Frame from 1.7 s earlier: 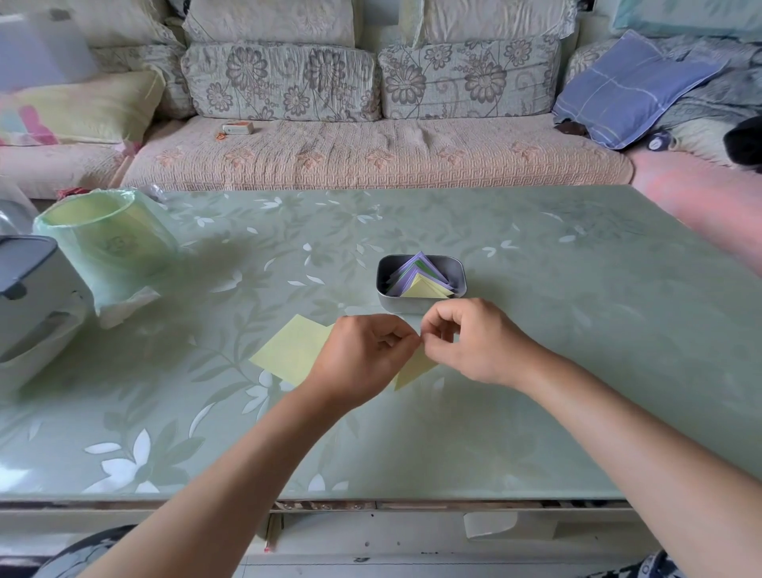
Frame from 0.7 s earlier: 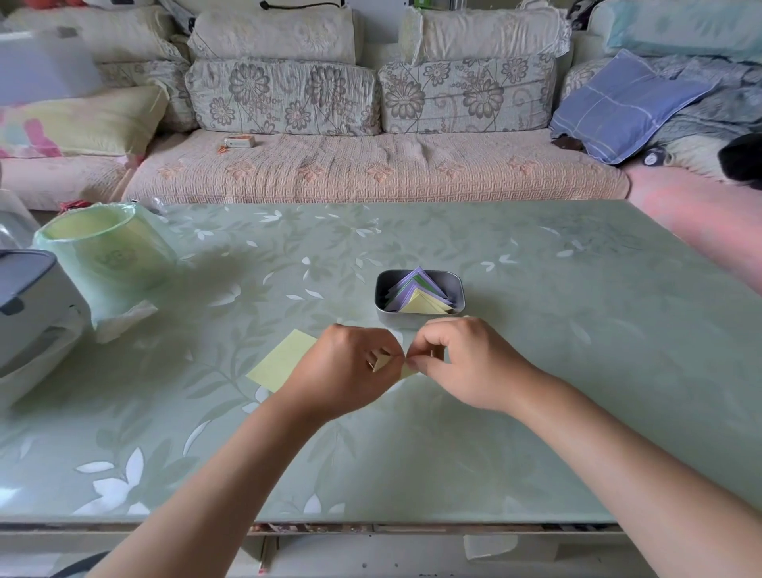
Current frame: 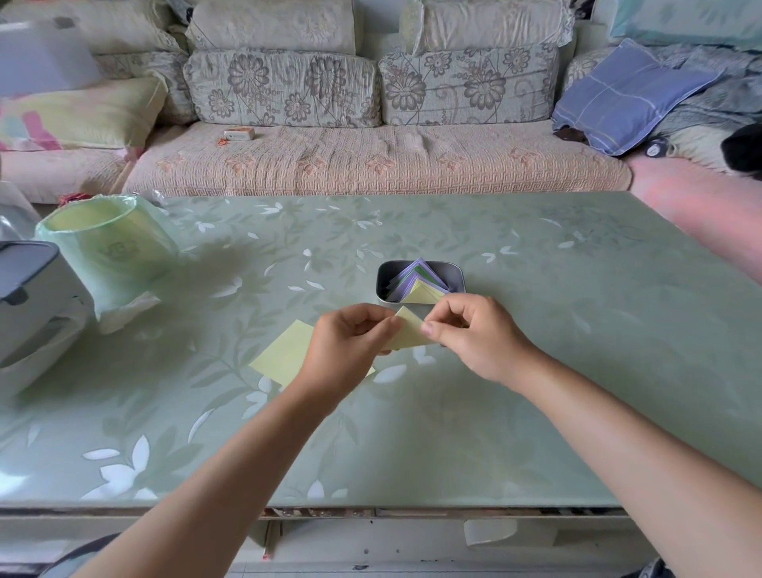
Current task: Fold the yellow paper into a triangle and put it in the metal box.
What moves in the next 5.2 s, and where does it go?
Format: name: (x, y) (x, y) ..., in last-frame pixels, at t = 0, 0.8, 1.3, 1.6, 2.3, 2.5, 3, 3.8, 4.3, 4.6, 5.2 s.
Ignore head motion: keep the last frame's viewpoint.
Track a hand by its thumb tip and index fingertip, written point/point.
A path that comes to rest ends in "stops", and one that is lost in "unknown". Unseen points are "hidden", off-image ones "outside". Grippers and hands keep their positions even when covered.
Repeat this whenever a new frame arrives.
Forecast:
yellow paper: (407, 330) (427, 333) (410, 343) (397, 329) (420, 280) (423, 290) (414, 295) (419, 294) stops
yellow paper: (288, 354) (288, 354) (288, 354) (288, 354) (288, 354) (288, 354) (288, 354) (297, 345) (294, 353) (305, 352) (399, 358)
left hand: (395, 321)/(400, 325) (368, 353)/(374, 360) (405, 332)/(401, 331) (386, 316)/(385, 319) (393, 295)/(380, 269) (394, 305)/(382, 270) (392, 304)/(380, 271) (326, 377)/(300, 317) (306, 363)/(300, 340) (332, 368)/(326, 334) (396, 380)/(402, 372)
right hand: (425, 326)/(431, 335) (433, 312)/(435, 322) (411, 332)/(418, 337) (429, 331)/(433, 336) (430, 268)/(433, 268) (434, 275)/(431, 273) (421, 293)/(433, 298) (354, 311)/(347, 295) (318, 378)/(309, 332) (355, 334)/(334, 338) (431, 371)/(411, 370)

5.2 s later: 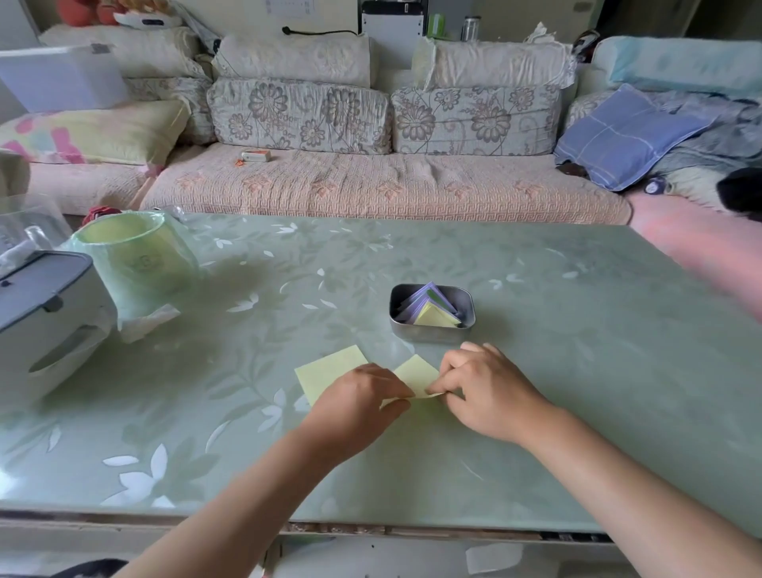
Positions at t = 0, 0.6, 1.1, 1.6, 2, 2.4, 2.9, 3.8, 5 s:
yellow paper: (414, 378) (431, 397) (427, 391) (427, 384) (418, 372) (411, 372) (409, 371) (421, 389) (416, 390)
left hand: (409, 399)/(414, 392) (414, 416)/(414, 414) (421, 414)/(413, 410) (426, 398)/(416, 399) (412, 366)/(407, 362) (405, 358)/(407, 345) (405, 353)/(408, 344) (406, 369)/(408, 368) (433, 445)/(417, 416)
right hand: (441, 392)/(422, 391) (423, 378)/(429, 361) (415, 385)/(423, 361) (427, 379)/(416, 348) (419, 363)/(420, 358) (414, 367)/(416, 352) (421, 357)/(404, 350) (417, 369)/(419, 382) (422, 384)/(419, 389)

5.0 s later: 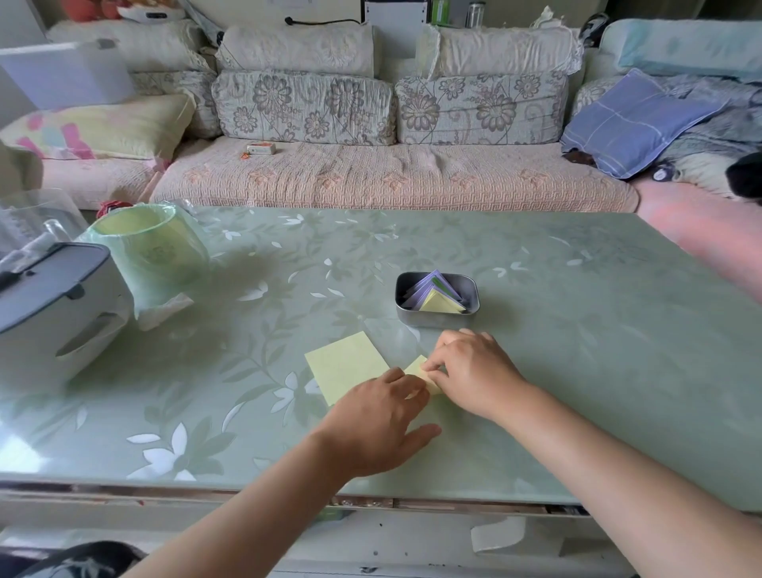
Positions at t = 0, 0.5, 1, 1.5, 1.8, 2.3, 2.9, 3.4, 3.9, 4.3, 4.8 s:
yellow paper: (421, 373) (422, 373) (416, 381) (426, 374) (434, 377) (440, 380) (428, 374) (426, 374) (427, 362) (429, 366) (430, 359)
left hand: (438, 423)/(423, 397) (436, 418)/(434, 392) (394, 411)/(375, 410) (443, 417)/(437, 390) (451, 418)/(428, 398) (435, 400)/(432, 389) (428, 371)/(422, 373) (424, 358)/(422, 367) (423, 347)/(421, 354) (429, 355)/(432, 363) (357, 339)/(365, 339)
right hand: (427, 367)/(424, 372) (457, 412)/(444, 412) (459, 410)/(439, 405) (452, 407)/(441, 403) (473, 404)/(463, 407) (486, 394)/(475, 396) (447, 369)/(446, 376) (443, 359)/(448, 363) (442, 358)/(442, 330) (436, 358)/(442, 361) (455, 345)/(458, 351)

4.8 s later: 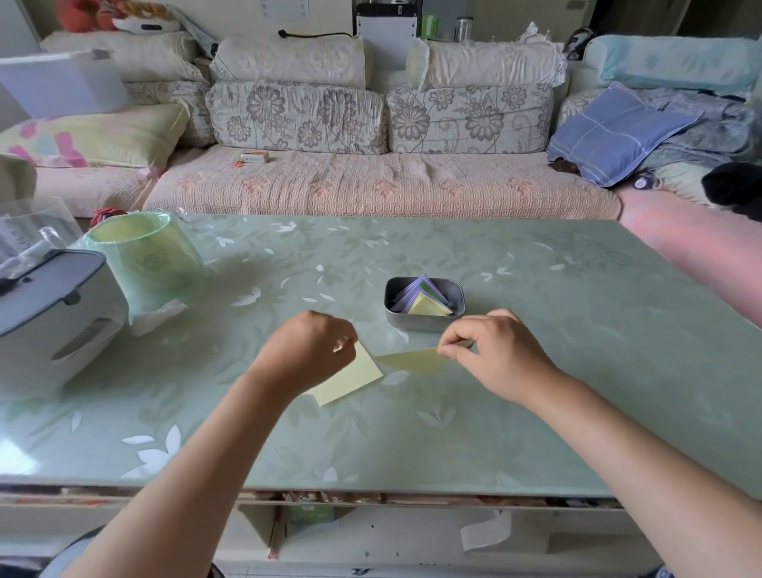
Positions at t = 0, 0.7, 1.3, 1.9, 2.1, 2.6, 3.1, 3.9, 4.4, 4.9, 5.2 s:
yellow paper: (417, 360) (401, 341) (411, 340) (414, 348) (421, 355) (420, 373) (418, 379) (423, 377) (426, 376) (425, 380) (427, 374)
left hand: (347, 341)/(354, 341) (383, 341)/(391, 344) (394, 342)/(412, 336) (406, 340)/(410, 343) (403, 341)/(408, 326) (398, 364)/(401, 361) (396, 373)/(401, 366) (407, 403)/(426, 386) (419, 404)/(431, 381) (437, 397)/(441, 368) (425, 405)/(431, 387)
right hand: (440, 345)/(443, 351) (431, 371)/(414, 344) (423, 342)/(425, 346) (420, 341)/(421, 344) (421, 349)/(423, 352) (418, 364)/(422, 368) (407, 375)/(413, 357) (425, 379)/(425, 367) (435, 366)/(437, 363) (438, 367)/(441, 361) (450, 363)/(443, 362)

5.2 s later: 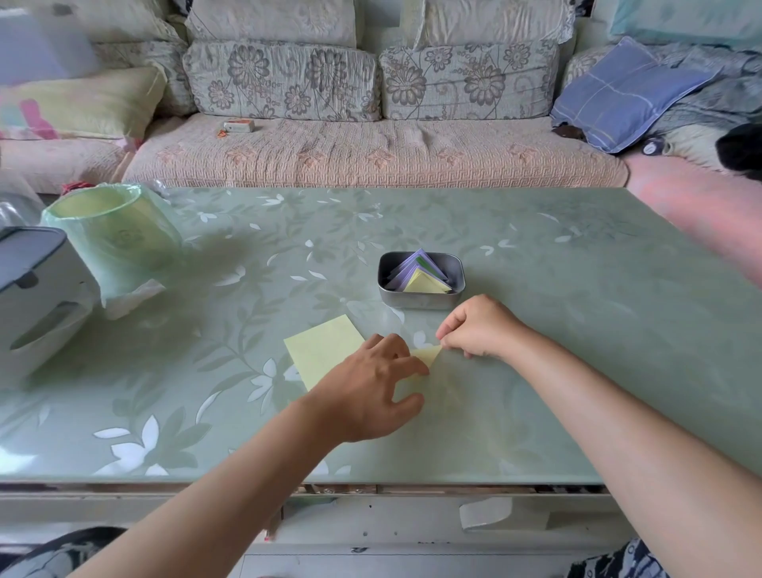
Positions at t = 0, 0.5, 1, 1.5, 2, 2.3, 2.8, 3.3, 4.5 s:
yellow paper: (424, 356) (421, 359) (417, 355) (413, 352) (408, 352) (403, 353) (391, 336) (403, 342) (422, 341)
left hand: (422, 391)/(429, 370) (421, 386)/(416, 373) (413, 354)/(415, 353) (418, 355)/(414, 350) (402, 334)/(405, 340) (398, 333)/(399, 342) (380, 318)/(383, 327) (404, 336)/(399, 345) (401, 325)/(399, 344)
right hand: (449, 343)/(441, 342) (452, 338)/(439, 341) (430, 358)/(424, 350) (422, 360)/(412, 344) (422, 335)/(420, 338) (421, 335)/(421, 339) (424, 322)/(420, 312) (417, 336)/(417, 342) (416, 319)/(418, 329)

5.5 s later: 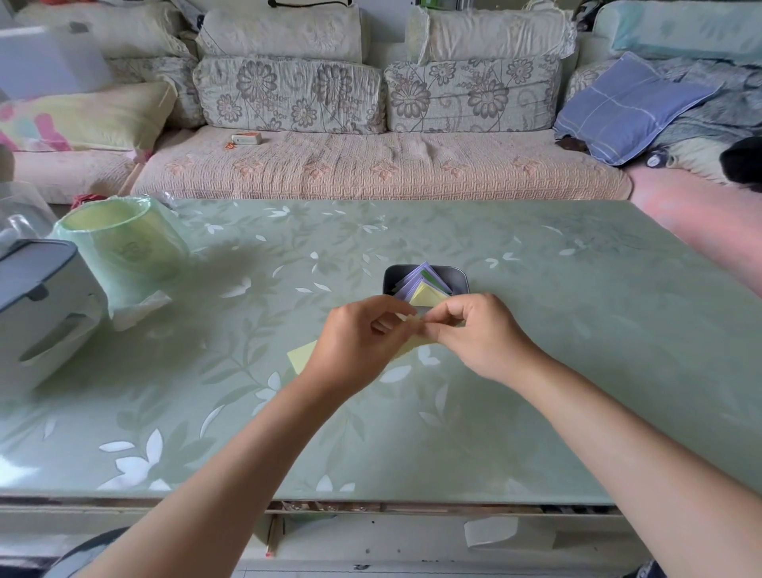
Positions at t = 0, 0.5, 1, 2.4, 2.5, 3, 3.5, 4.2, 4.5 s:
yellow paper: (412, 340) (423, 311) (429, 295) stops
yellow paper: (302, 358) (302, 358) (302, 358) (304, 367) (302, 367) (326, 360) (399, 373) (396, 369) (401, 352)
left hand: (409, 324)/(412, 320) (423, 302)/(418, 298) (415, 315)/(392, 271) (329, 398)/(328, 346) (332, 388)/(330, 349) (374, 391)/(368, 347) (393, 382)/(393, 377) (403, 383)/(393, 387) (404, 363)/(395, 366)
right hand: (413, 326)/(417, 328) (421, 311)/(424, 309) (432, 294)/(437, 292) (345, 383)/(338, 347) (340, 389)/(336, 341) (376, 346)/(362, 343) (446, 364)/(410, 357) (407, 360)/(403, 352) (411, 345)/(404, 313)

